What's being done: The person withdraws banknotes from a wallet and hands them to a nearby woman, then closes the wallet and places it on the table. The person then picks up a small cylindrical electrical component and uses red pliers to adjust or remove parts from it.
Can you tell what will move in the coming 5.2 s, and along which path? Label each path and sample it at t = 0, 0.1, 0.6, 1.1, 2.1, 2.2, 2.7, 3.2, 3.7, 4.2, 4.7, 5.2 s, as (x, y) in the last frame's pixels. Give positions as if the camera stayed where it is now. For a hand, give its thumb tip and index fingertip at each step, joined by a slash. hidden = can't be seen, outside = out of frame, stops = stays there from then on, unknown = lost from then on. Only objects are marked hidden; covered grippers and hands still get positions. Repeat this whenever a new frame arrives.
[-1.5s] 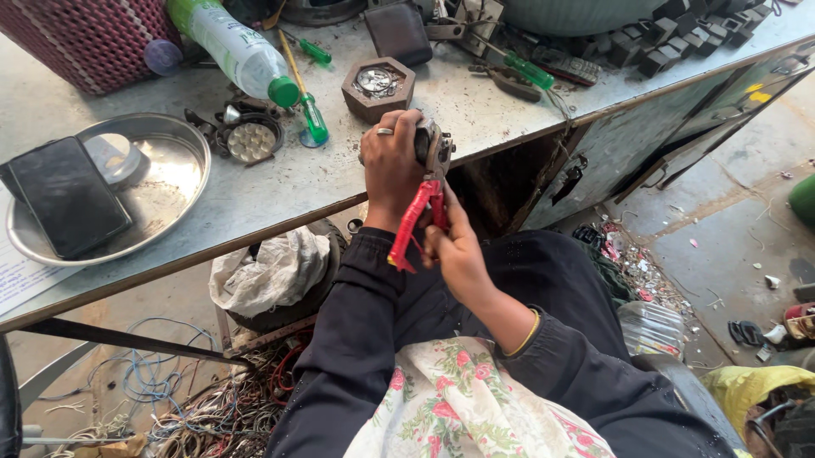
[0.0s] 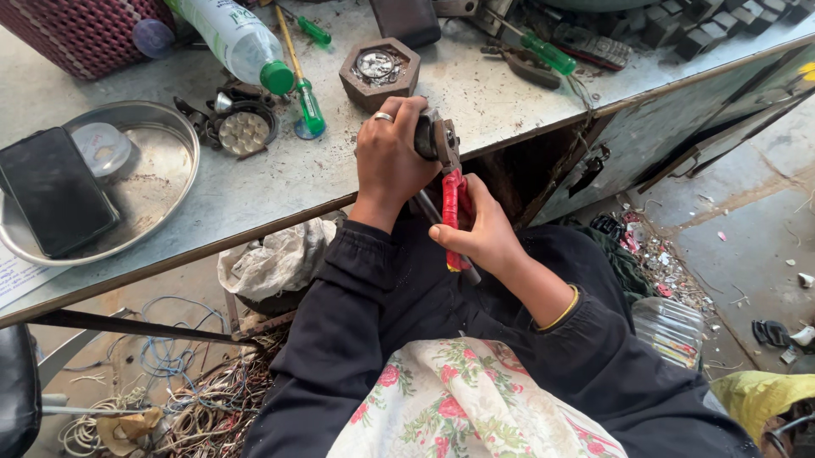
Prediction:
red-handled pliers: (452, 191) (451, 190) (450, 185) (457, 168) (467, 165) (465, 167) (464, 169) (468, 180) (472, 179) (478, 178) (472, 171) (479, 181)
small black cylindrical electrical component: (425, 136) (424, 135) (422, 133) (425, 122) (428, 120) (426, 122) (426, 124) (432, 128) (434, 128) (439, 126) (441, 123) (441, 134)
left hand: (436, 139)/(422, 104) (435, 141)/(421, 104) (436, 148)/(419, 101) (436, 121)/(416, 90) (446, 137)/(425, 93) (448, 138)/(422, 92) (444, 148)/(423, 102) (452, 147)/(424, 110) (448, 148)/(426, 113) (440, 147)/(426, 113) (450, 129)/(427, 108) (453, 152)/(435, 118)
right hand: (434, 231)/(447, 195) (435, 231)/(447, 191) (436, 230)/(452, 189) (452, 207)/(456, 163) (462, 194)/(460, 174) (464, 199)/(461, 177) (458, 205)/(460, 179) (460, 213)/(455, 175) (472, 215)/(462, 175) (473, 211)/(464, 173) (453, 198)/(461, 175) (475, 214)/(479, 179)

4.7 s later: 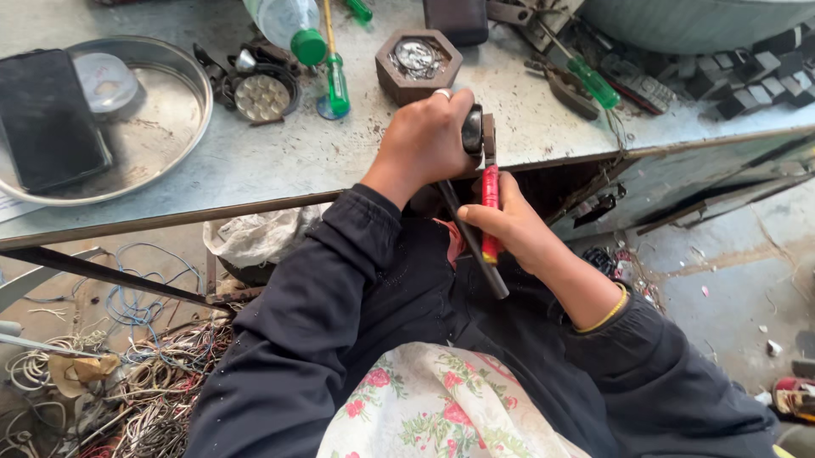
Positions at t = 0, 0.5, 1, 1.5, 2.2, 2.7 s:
red-handled pliers: (490, 186) (495, 197) (490, 194) (529, 202) (528, 283) (487, 306)
small black cylindrical electrical component: (470, 131) (468, 142) (466, 138) (459, 138) (456, 125) (454, 125)
left hand: (478, 139)/(459, 112) (476, 163)/(465, 124) (481, 160)/(469, 113) (473, 156)/(466, 104) (472, 142)/(459, 94) (474, 139)/(458, 90)
right hand: (465, 210)/(477, 187) (484, 231)/(495, 195) (479, 225)/(489, 193) (557, 192)/(500, 181) (554, 272)/(497, 260) (512, 292)/(456, 284)

